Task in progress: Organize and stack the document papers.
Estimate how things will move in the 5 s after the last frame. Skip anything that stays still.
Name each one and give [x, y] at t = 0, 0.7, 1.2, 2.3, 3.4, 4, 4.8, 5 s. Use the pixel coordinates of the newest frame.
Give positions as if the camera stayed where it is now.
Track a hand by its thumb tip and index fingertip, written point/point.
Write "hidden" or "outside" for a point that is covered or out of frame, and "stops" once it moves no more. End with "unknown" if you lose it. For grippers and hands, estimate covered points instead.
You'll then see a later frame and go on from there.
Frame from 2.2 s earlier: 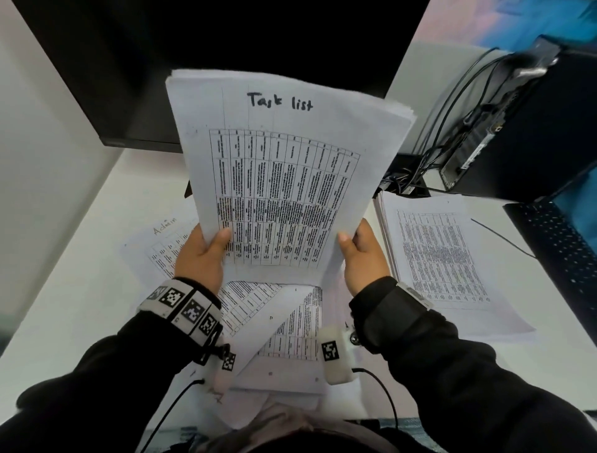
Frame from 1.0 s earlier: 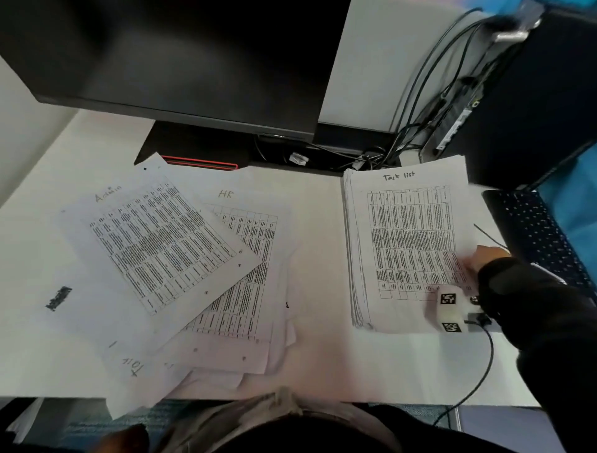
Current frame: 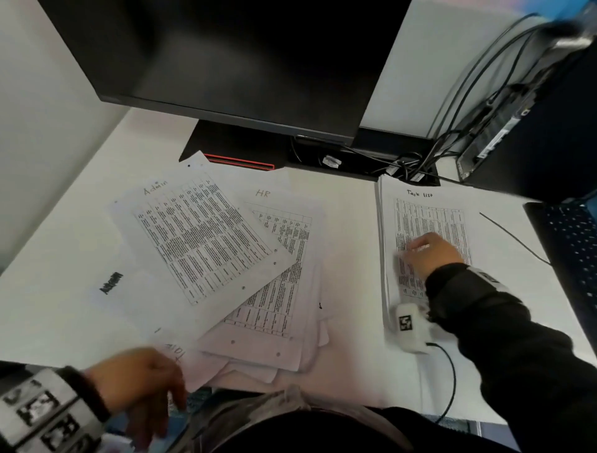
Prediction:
paper stack headed "Admin": [203, 241] [205, 234] [200, 253] [220, 275] [229, 264] [259, 266] [288, 265] [288, 265]
printed sheets headed "Task List": [135, 291] [135, 291] [135, 291] [135, 291] [135, 291] [135, 291] [192, 277] [188, 290]

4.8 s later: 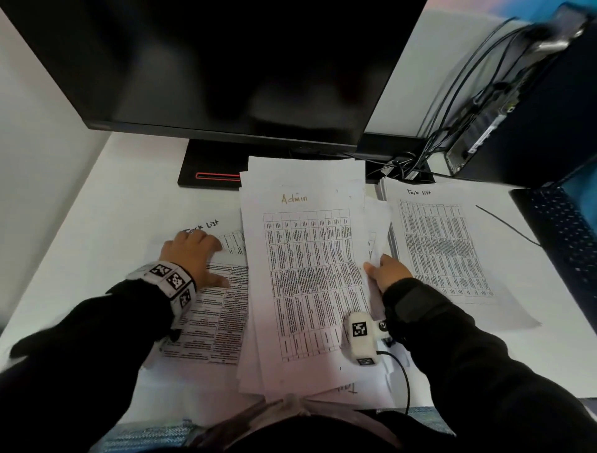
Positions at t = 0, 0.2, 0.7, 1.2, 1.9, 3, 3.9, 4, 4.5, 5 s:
paper stack headed "Admin": [311, 280] [311, 280] [296, 268] [271, 278] [282, 182] [258, 193] [257, 179] [259, 166] [266, 187] [284, 178]
printed sheets headed "Task List": [210, 304] [209, 318] [211, 285] [244, 315] stops
left hand: [235, 281]/[222, 246] [235, 287]/[221, 271] [209, 257]/[200, 241] [226, 280]/[220, 256] [210, 198]/[198, 158] [217, 188]/[176, 141] [190, 192]/[183, 166] [185, 189]/[177, 161] [193, 209]/[178, 186] [223, 218]/[230, 205]
right hand: [367, 263]/[373, 267] [369, 265]/[374, 271] [360, 260]/[372, 263] [332, 265]/[339, 262] [358, 200]/[362, 174] [340, 113]/[361, 63] [322, 201]/[324, 182] [333, 200]/[333, 186] [321, 223]/[323, 202] [351, 218]/[353, 203]

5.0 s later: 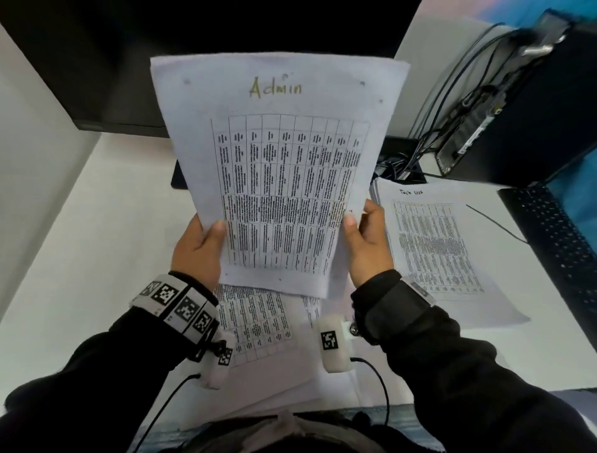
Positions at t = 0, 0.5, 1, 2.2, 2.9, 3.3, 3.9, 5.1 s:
paper stack headed "Admin": [280, 179] [351, 214] hidden [439, 251] [439, 251] [439, 251] [439, 251] hidden
printed sheets headed "Task List": [257, 319] [257, 319] [257, 319] [257, 319] [258, 294] [258, 304] [341, 248] [445, 259]
left hand: [218, 220]/[225, 207] [299, 225]/[297, 220] unknown
right hand: [346, 218]/[349, 203] [395, 238]/[388, 222] unknown

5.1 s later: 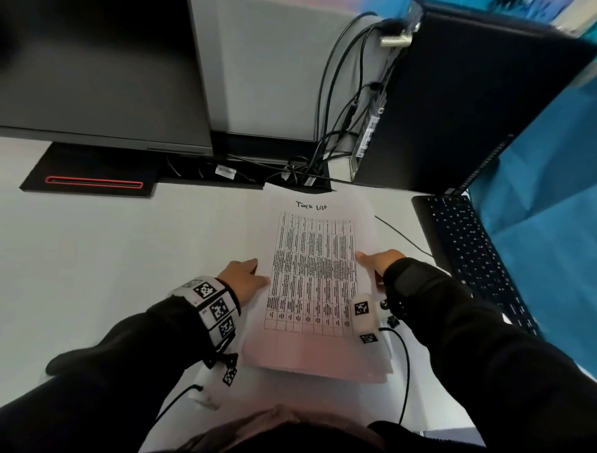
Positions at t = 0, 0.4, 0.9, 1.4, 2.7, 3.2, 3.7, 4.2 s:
printed sheets headed "Task List": [312, 273] [307, 276] [272, 227] [204, 210] [89, 147] [157, 232] [164, 244] [153, 246]
left hand: [268, 276]/[260, 279] [266, 282]/[247, 266] [211, 212]/[210, 195] [109, 216]/[71, 172] outside [7, 247]/outside [20, 244]/[23, 232] [34, 255]/[24, 241]
right hand: [351, 253]/[365, 267] [353, 256]/[360, 241] [328, 224]/[328, 200] [238, 220]/[257, 185] [179, 246]/[182, 254] [214, 241]/[217, 221] [214, 254]/[228, 238] [200, 223]/[192, 189]

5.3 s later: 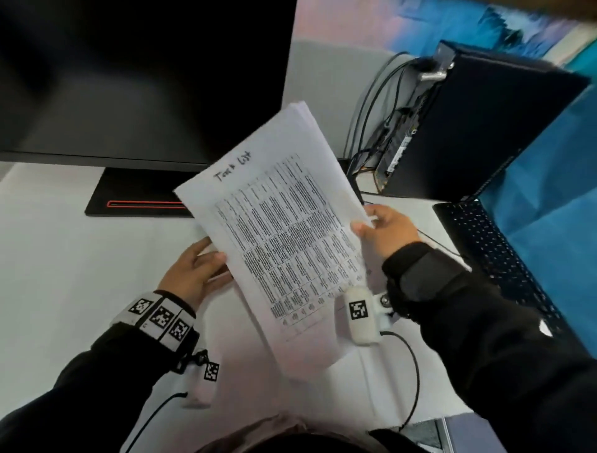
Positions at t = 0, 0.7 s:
printed sheets headed "Task List": [285, 238] [375, 274]
left hand: [223, 256]/[216, 238] [357, 297]/[325, 272]
right hand: [351, 221]/[353, 219] [422, 274]/[415, 273]

